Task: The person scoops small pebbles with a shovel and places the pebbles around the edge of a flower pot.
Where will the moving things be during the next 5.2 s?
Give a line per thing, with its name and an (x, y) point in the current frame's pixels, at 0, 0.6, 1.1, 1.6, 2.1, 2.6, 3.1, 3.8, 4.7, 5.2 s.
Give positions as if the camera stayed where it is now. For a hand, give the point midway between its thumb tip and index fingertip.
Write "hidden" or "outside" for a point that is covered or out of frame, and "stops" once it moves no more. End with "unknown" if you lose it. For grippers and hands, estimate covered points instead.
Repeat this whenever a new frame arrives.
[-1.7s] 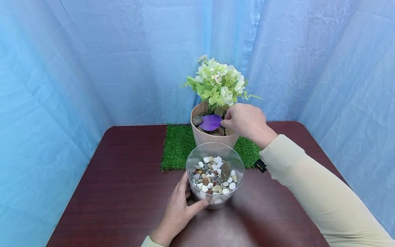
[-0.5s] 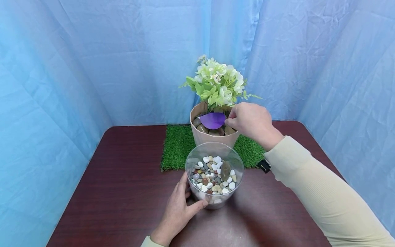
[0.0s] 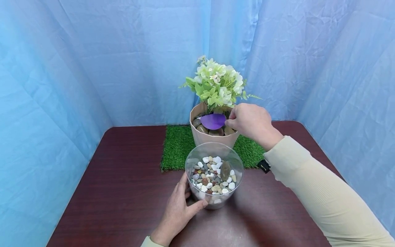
purple plastic shovel: (214, 121) (218, 122) (220, 130) (220, 145) (223, 150) (225, 154) (224, 154) (221, 153) (226, 164) (229, 162)
large brown oval stone: (225, 171) (225, 171) (225, 171) (225, 171) (225, 171) (225, 171) (225, 171) (225, 171) (218, 178) (216, 178)
right hand: (228, 125) (234, 125) (238, 133) (238, 145) (242, 146) (241, 144) (242, 148) (237, 157) (245, 158) (249, 152)

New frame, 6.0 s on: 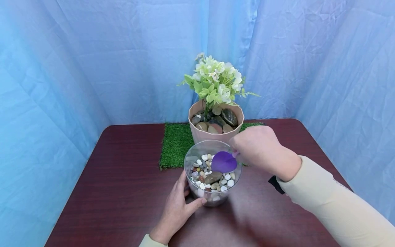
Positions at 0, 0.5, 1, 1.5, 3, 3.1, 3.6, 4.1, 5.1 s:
purple plastic shovel: (225, 162) (221, 168) (220, 168) (216, 172) (211, 174) (211, 174) (211, 172) (212, 170) (216, 145)
large brown oval stone: (213, 178) (207, 181) (206, 181) (201, 183) (196, 179) (195, 179) (194, 177) (194, 174) (197, 145)
right hand: (243, 152) (237, 161) (238, 162) (234, 165) (229, 170) (230, 169) (231, 169) (231, 166) (237, 147)

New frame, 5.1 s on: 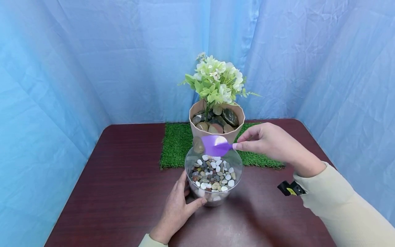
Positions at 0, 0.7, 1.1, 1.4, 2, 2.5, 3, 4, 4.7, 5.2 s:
purple plastic shovel: (217, 145) (215, 126) (213, 121) (213, 120) (211, 119) (211, 119) (209, 119) (210, 119) (211, 119) (214, 121)
large brown oval stone: (198, 145) (198, 122) (198, 118) (197, 117) (197, 117) (197, 116) (196, 115) hidden hidden hidden
right hand: (238, 148) (233, 129) (229, 125) (227, 123) (225, 123) (223, 122) (223, 121) (225, 122) (228, 124) (233, 128)

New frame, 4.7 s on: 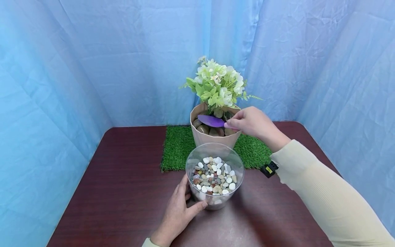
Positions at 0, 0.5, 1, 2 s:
purple plastic shovel: (212, 121) (215, 124) (227, 128) hidden
right hand: (228, 126) (234, 130) (248, 139) unknown

